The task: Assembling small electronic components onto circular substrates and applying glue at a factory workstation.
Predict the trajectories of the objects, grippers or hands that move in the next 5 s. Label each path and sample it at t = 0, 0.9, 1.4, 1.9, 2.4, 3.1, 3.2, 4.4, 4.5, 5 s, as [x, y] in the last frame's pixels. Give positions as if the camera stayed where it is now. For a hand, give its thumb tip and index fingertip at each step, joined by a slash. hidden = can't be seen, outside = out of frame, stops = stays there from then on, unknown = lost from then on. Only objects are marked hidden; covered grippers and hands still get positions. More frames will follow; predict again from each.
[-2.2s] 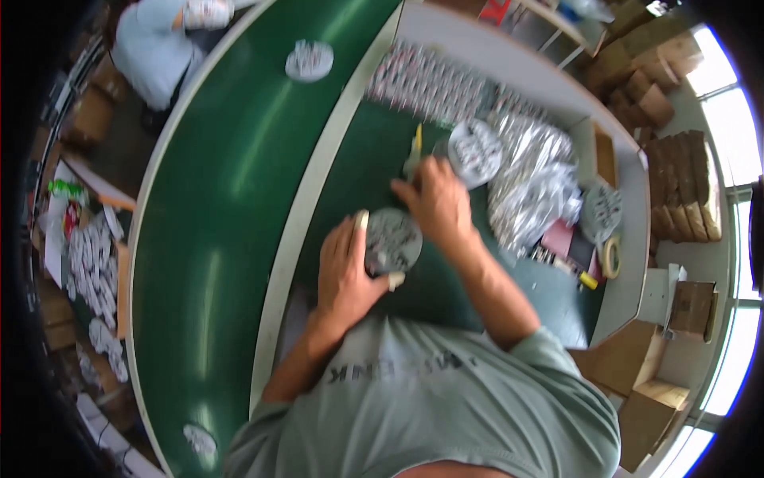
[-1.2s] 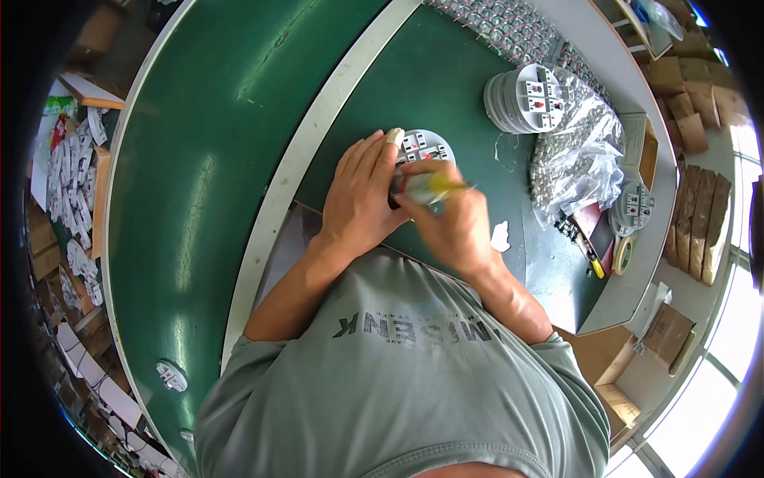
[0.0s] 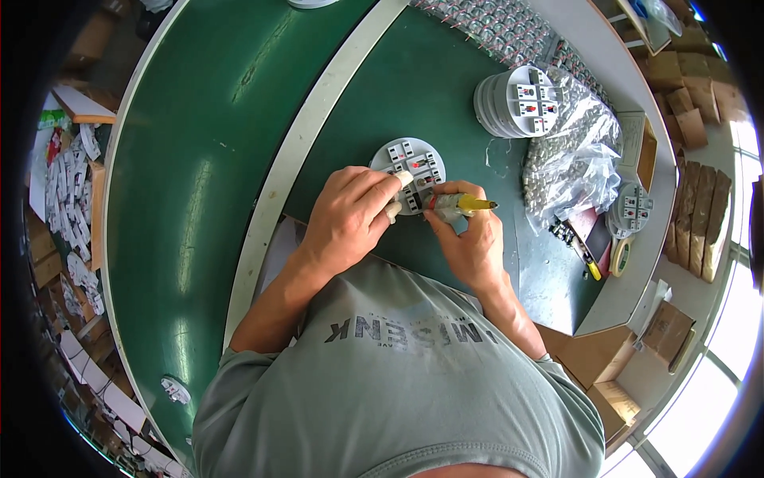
glue bottle with yellow end and red cap: [457, 206] [485, 185] [406, 187] [508, 171] stops
round gray socket plate: [407, 176] [403, 177] [391, 172] [393, 175] [403, 174] [405, 169] [394, 173] [399, 189] [399, 189] [397, 182]
left hand: [386, 211]/[399, 179] [394, 217]/[384, 151] [382, 212]/[373, 153] [381, 217]/[370, 155] [385, 216]/[373, 152] [386, 176]/[400, 148] [352, 155]/[389, 147] [338, 154]/[383, 166] [338, 153]/[384, 167] [341, 150]/[381, 180]
right hand: [426, 216]/[442, 188] [441, 195]/[459, 167] [394, 200]/[413, 167] [414, 197]/[416, 178] [421, 192]/[420, 184] [565, 146]/[574, 145] [563, 145]/[573, 143] [570, 153]/[581, 146] [570, 154]/[582, 146] [577, 157]/[592, 152]

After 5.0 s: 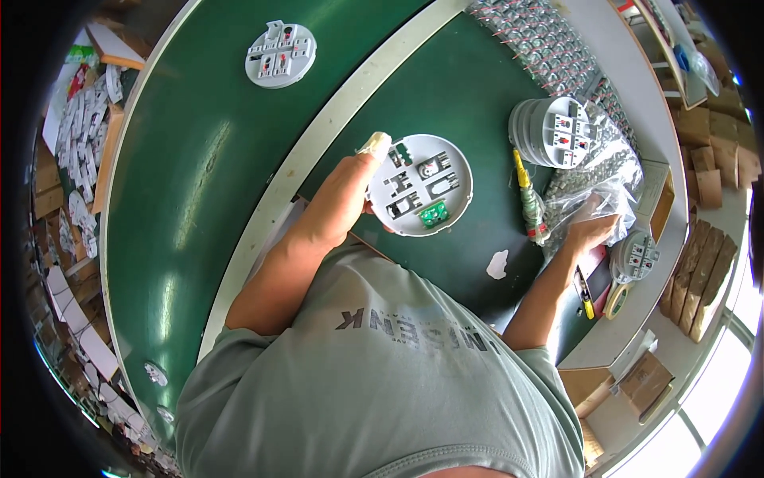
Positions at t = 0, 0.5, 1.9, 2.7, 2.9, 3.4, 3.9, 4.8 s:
round gray socket plate: [420, 184] [415, 171] [292, 26] stops
round gray socket plate: [281, 55] [281, 55] [371, 167] [384, 175] [381, 173] [403, 167] stops
left hand: [370, 141]/[404, 178] [387, 140]/[405, 159] [367, 139]/[364, 130] [356, 167]/[360, 141] [351, 165]/[360, 138] [364, 168]/[375, 142] [364, 170]/[373, 146] [386, 205]/[379, 127]
right hand: [595, 194]/[611, 191] [600, 194]/[613, 199] [611, 198]/[617, 195] [397, 196]/[390, 185] [395, 202]/[392, 185] [550, 23]/[544, 12] [534, 17]/[531, 3] [400, 180]/[398, 162]

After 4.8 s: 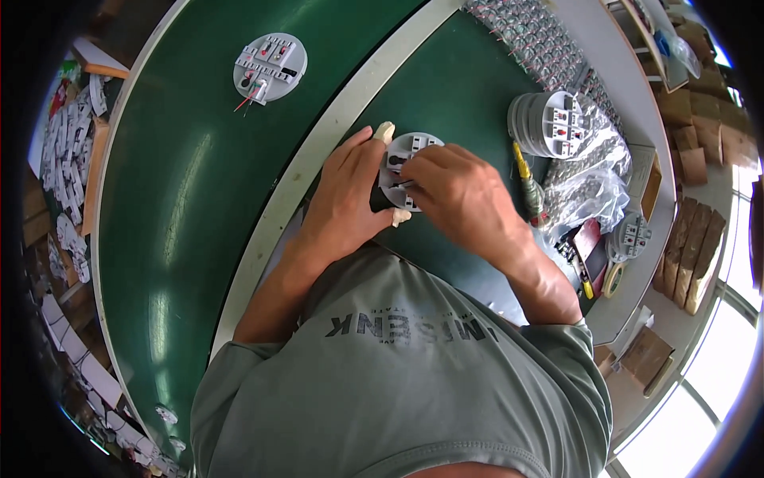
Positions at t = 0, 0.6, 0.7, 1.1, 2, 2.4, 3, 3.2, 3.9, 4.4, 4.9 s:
glue bottle with yellow end and red cap: [530, 189] [530, 189] [530, 189] [530, 189] [425, 202] [502, 191] [493, 180] [518, 179] [531, 167] stops
round gray socket plate: [413, 171] [417, 168] [414, 165] [413, 168] [427, 162] [448, 160] [448, 160] [448, 160] [458, 149] [473, 141] [472, 140]
small component with red and black wires: [409, 183] [390, 183] [384, 181] [431, 177] stops
left hand: [396, 213]/[390, 139] [388, 199]/[385, 132] [388, 199]/[383, 138] [395, 202]/[384, 134] [402, 203]/[390, 138] [413, 204]/[390, 136] [413, 197]/[398, 129] [413, 195]/[400, 123] [440, 187]/[444, 114] [462, 190]/[471, 102] [465, 180]/[472, 98]
right hand: [413, 189]/[412, 173] [401, 204]/[394, 192] [401, 205]/[392, 192] [467, 197]/[480, 171] [394, 201]/[407, 184] [482, 192]/[507, 178] [464, 171]/[484, 161] [493, 177]/[513, 164] [475, 160]/[477, 152] [589, 215]/[588, 210] [579, 173]/[585, 170]

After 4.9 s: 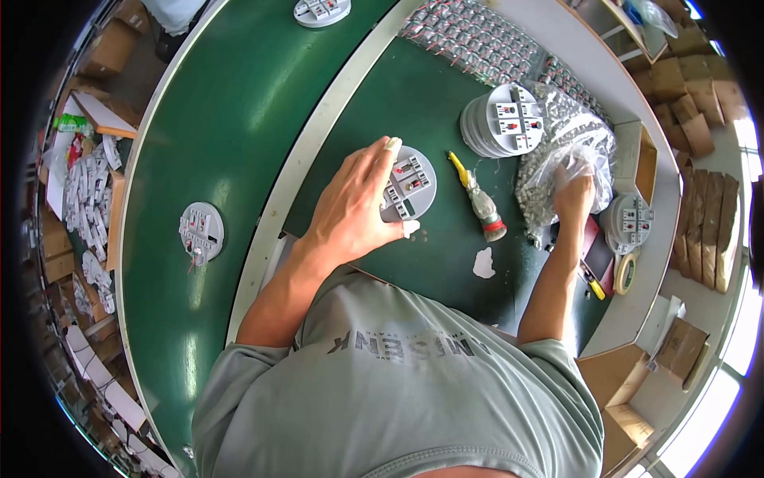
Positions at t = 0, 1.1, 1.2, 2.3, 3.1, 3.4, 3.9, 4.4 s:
round gray socket plate: [402, 183] [385, 186] [385, 186] [375, 182] [206, 139] stops
round gray socket plate: [322, 10] [322, 10] [322, 10] [322, 10] [319, 36] [331, 86] [396, 171] [392, 174]
left hand: [408, 222]/[391, 139] [336, 162]/[375, 166] [336, 162]/[375, 166] [337, 173]/[378, 172] [294, 25]/[296, 12] [302, 77]/[306, 60] [368, 162]/[367, 142] [361, 184]/[363, 159]
right hand: [560, 164]/[568, 157] [574, 159]/[585, 157] [574, 159]/[585, 157] [573, 158]/[583, 156] [591, 149]/[598, 149] [604, 194]/[611, 193] [411, 186]/[410, 174] [402, 197]/[402, 184]

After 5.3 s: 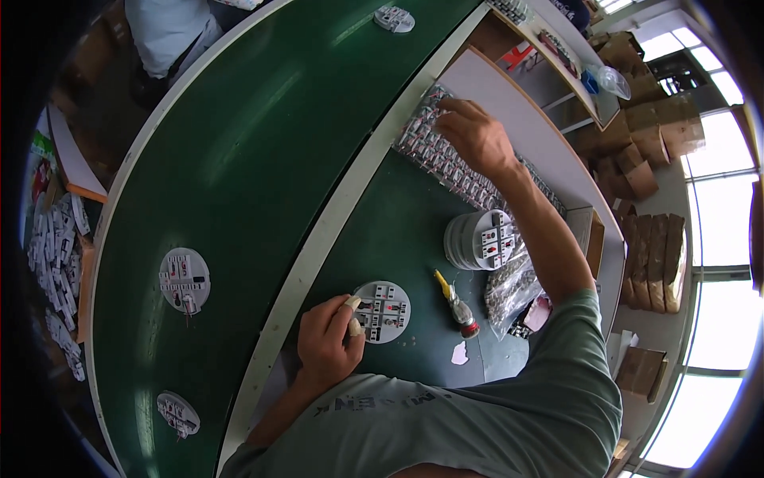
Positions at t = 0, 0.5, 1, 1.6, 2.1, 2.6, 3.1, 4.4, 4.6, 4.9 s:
glue bottle with yellow end and red cap: [457, 306] [457, 306] [457, 306] [457, 306] [457, 306] [457, 306] [465, 304] [411, 318] [408, 331] [446, 292]
small component with red and black wires: hidden [404, 245] [388, 326] [362, 329] [357, 327] [361, 333] [356, 327] stops
left hand: [353, 325]/[351, 305] [359, 321]/[349, 291] [363, 336]/[354, 287] [358, 329]/[356, 285] [358, 329]/[352, 286] [362, 331]/[349, 283] [370, 336]/[348, 279] [367, 329]/[344, 278] stops
right hand: [442, 135]/[438, 127] [407, 247]/[411, 231] [388, 322]/[391, 309] [376, 330]/[376, 329] [372, 332]/[368, 325] [376, 335]/[372, 322] [460, 319]/[470, 292] [386, 318]/[404, 303] [383, 320]/[401, 310] [429, 306]/[443, 278]

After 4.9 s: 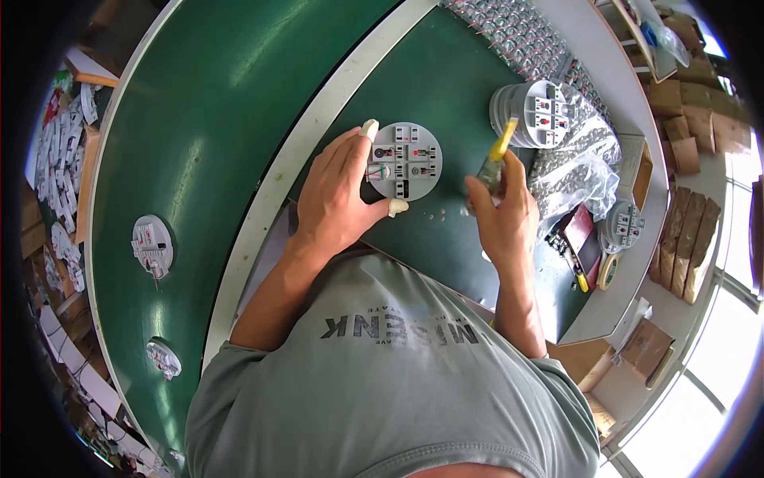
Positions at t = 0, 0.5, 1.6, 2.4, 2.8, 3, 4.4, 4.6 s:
glue bottle with yellow end and red cap: [492, 167] [476, 147] stops
round gray socket plate: [403, 161] [405, 162] [417, 157] [406, 154] [409, 157] [423, 196] [423, 155] [423, 148]
left hand: [392, 200]/[372, 124] [393, 202]/[376, 124] [408, 189]/[394, 123] [385, 187]/[376, 132] [391, 193]/[377, 129] [394, 219]/[404, 158] [426, 195]/[412, 135] [428, 187]/[412, 131]
right hand: [471, 181]/[490, 150] [426, 180]/[422, 166] [442, 167]/[442, 159] [407, 197]/[423, 157] [410, 199]/[428, 156] [429, 232]/[447, 165] [440, 159]/[441, 153] [445, 154]/[447, 145]

